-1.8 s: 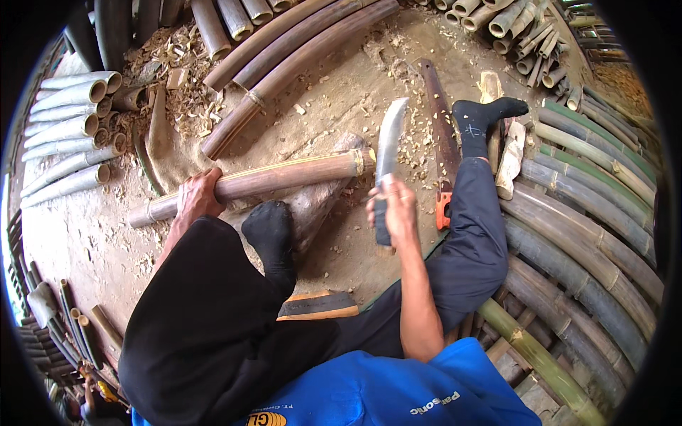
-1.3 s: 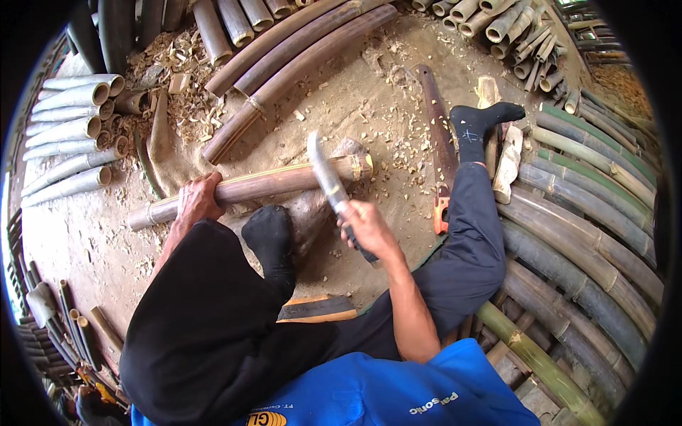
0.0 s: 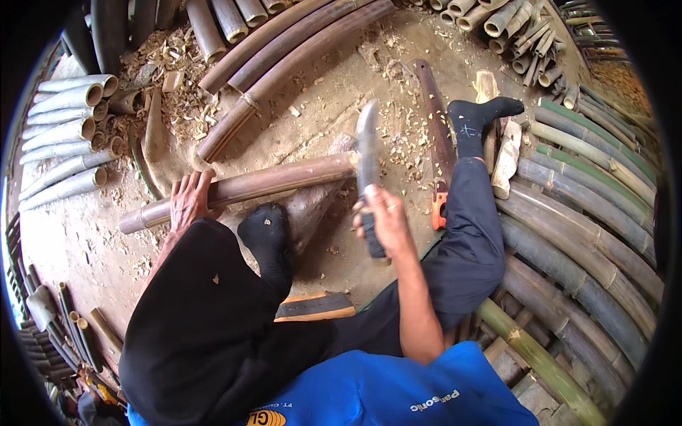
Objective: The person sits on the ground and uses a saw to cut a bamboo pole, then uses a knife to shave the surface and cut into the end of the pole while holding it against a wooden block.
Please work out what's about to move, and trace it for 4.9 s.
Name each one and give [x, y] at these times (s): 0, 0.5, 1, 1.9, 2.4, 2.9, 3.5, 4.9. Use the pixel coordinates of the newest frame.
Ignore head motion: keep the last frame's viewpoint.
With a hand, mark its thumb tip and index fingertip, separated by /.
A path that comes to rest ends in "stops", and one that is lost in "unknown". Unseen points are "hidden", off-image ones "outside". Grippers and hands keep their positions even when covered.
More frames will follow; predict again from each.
large curved knife with a black handle: [368, 181] [391, 184] [349, 193] [318, 210] [362, 188] [364, 182] [331, 191] [312, 207]
left hand: [213, 207]/[209, 178] [211, 212]/[207, 187] [210, 213]/[204, 191] [207, 209]/[200, 188] [207, 219]/[203, 194] stops
right hand: [369, 188]/[358, 202] [385, 185]/[374, 195] [352, 198]/[346, 210] [335, 207]/[331, 217] [356, 197]/[349, 203] [363, 183]/[355, 193] [343, 191]/[340, 200] [333, 205]/[329, 215]

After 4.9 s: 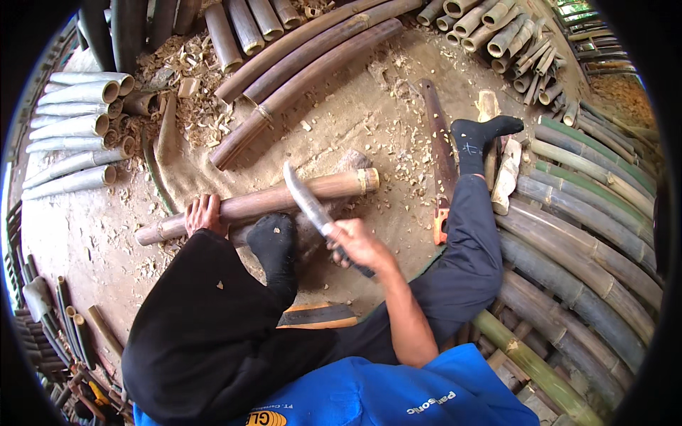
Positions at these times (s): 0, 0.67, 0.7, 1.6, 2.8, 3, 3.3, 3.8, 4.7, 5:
brown bamboo pole with a node near its tip: [258, 202] [252, 103] [252, 95] [178, 17] stops
dark brown bamboo pole with a pale node ring: [299, 83] [299, 83] [299, 83] [299, 83] [185, 119] [195, 155] [206, 170] [201, 164] [196, 159] [204, 155]
large curved knife with a black handle: [320, 218] [369, 208] [372, 208] [363, 213] [383, 203] [365, 206] [346, 204] [346, 194] [353, 201] [345, 192]
left hand: [222, 219]/[216, 201] [212, 206]/[197, 179] [210, 193]/[196, 167] [378, 178]/[385, 139] [148, 90]/[152, 94] [150, 129]/[154, 130] [156, 142]/[160, 146] [159, 139]/[158, 142] [161, 138]/[157, 129] [167, 125]/[158, 127]
right hand: [339, 217]/[335, 227] [357, 221]/[376, 202] [358, 221]/[377, 202] [449, 155]/[424, 130] [369, 224]/[373, 220] [363, 229]/[373, 216] [355, 229]/[366, 212] [353, 224]/[367, 218] [350, 225]/[364, 214] [349, 215]/[366, 208]

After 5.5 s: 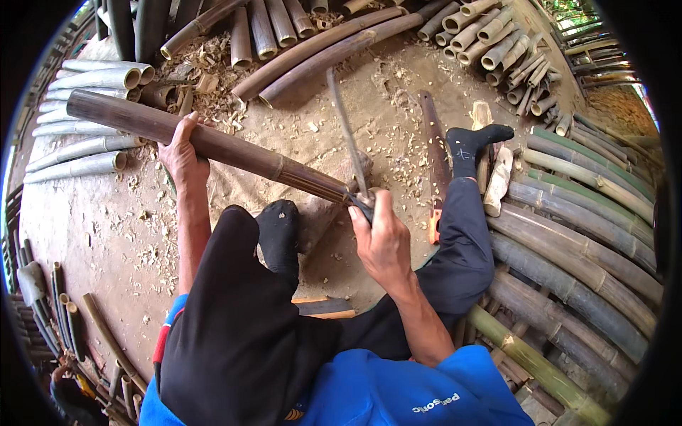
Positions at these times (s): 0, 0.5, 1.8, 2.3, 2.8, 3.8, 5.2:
large curved knife with a black handle: [357, 167] [366, 187] [357, 165] [371, 188] [366, 194] [349, 179] [368, 187]

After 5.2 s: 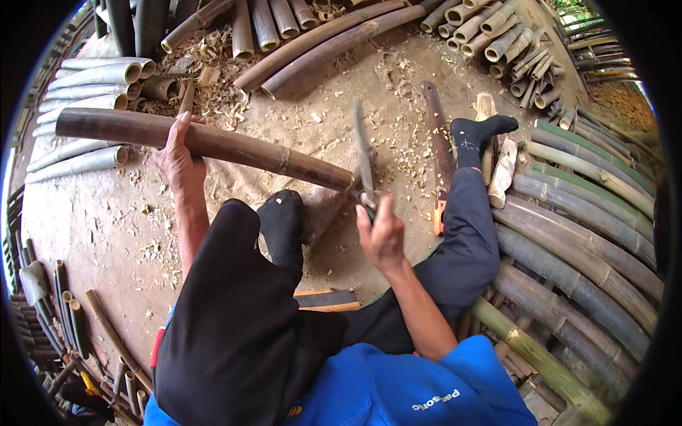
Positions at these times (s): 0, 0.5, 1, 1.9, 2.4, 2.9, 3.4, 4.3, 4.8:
dark brown bamboo pole with a pale node ring: [213, 143] [211, 144] [206, 148] [216, 169] [250, 142] [181, 84] [213, 139] [213, 131] [218, 123]
large curved knife with a black handle: [365, 176] [361, 186] [351, 178] [353, 182] [359, 190] [364, 186] [361, 169] [368, 176] [361, 178]
left hand: [185, 115]/[178, 115] [180, 121]/[174, 117] [179, 118]/[173, 120] [172, 160]/[176, 158] [251, 151]/[242, 128] [173, 27]/[174, 27] [189, 111]/[184, 112] [197, 106]/[191, 98] [198, 114]/[192, 95]
right hand: [356, 205]/[371, 198] [359, 207]/[373, 204] [356, 205]/[370, 201] [352, 210]/[365, 206] [353, 213]/[367, 212] [358, 212]/[369, 202] stops

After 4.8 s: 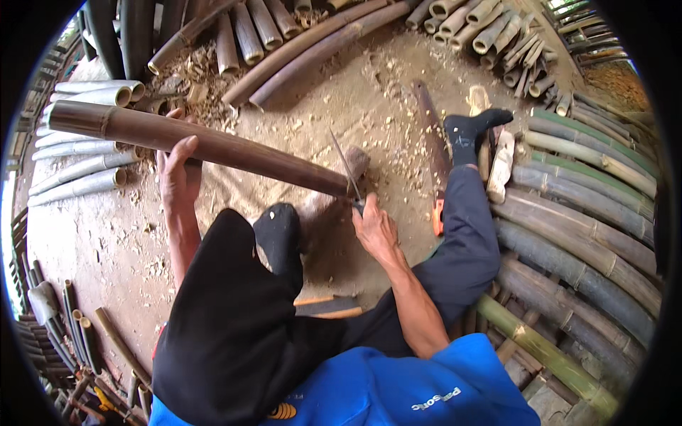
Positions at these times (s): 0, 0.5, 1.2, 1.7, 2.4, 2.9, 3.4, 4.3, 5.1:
dark brown bamboo pole with a pale node ring: [205, 144] [200, 149] [197, 171] [193, 169] [197, 174] [196, 169] stops
large curved knife with a black handle: [353, 185] [350, 188] [349, 176] [347, 173] [359, 192] [358, 192] [357, 193] [372, 177] [348, 189]
left hand: [184, 138]/[177, 118] [178, 128]/[167, 120] [164, 145]/[154, 149] [165, 147]/[156, 144] [156, 156]/[158, 152] [166, 147]/[158, 150] [166, 149]/[158, 149] [167, 149]/[157, 147] [160, 144]/[155, 144]
right hand: [353, 211]/[367, 206] [351, 212]/[365, 206] [349, 215]/[364, 208] [342, 218]/[359, 211] [357, 224]/[372, 219] [357, 227]/[371, 221] [357, 229]/[371, 221] [354, 220]/[371, 201] [350, 212]/[364, 207]

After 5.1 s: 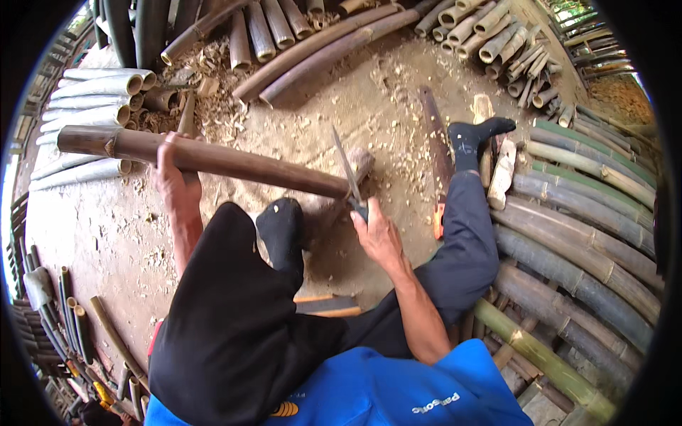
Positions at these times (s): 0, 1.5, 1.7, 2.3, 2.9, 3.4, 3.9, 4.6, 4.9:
dark brown bamboo pole with a pale node ring: [207, 158] [203, 165] [208, 159] [203, 165] [199, 181] [226, 139] [341, 109] [345, 120] [351, 125]
large curved knife with a black handle: [354, 186] [359, 180] [363, 182] [353, 188] [353, 181] [372, 185] [371, 181] [363, 177] [324, 189]
left hand: [172, 131]/[167, 131] [165, 140]/[155, 139] [170, 135]/[162, 127] [164, 140]/[158, 135] [159, 181]/[150, 153] [185, 143]/[188, 138] [248, 171]/[233, 141] [309, 209]/[286, 198] [306, 219]/[288, 205]
right hand: [355, 209]/[369, 205] [357, 210]/[371, 204] [360, 210]/[374, 203] [352, 208]/[365, 206] [355, 217]/[367, 212] [364, 210]/[374, 211] [358, 204]/[364, 210] [365, 194]/[371, 195] [345, 190]/[362, 188]

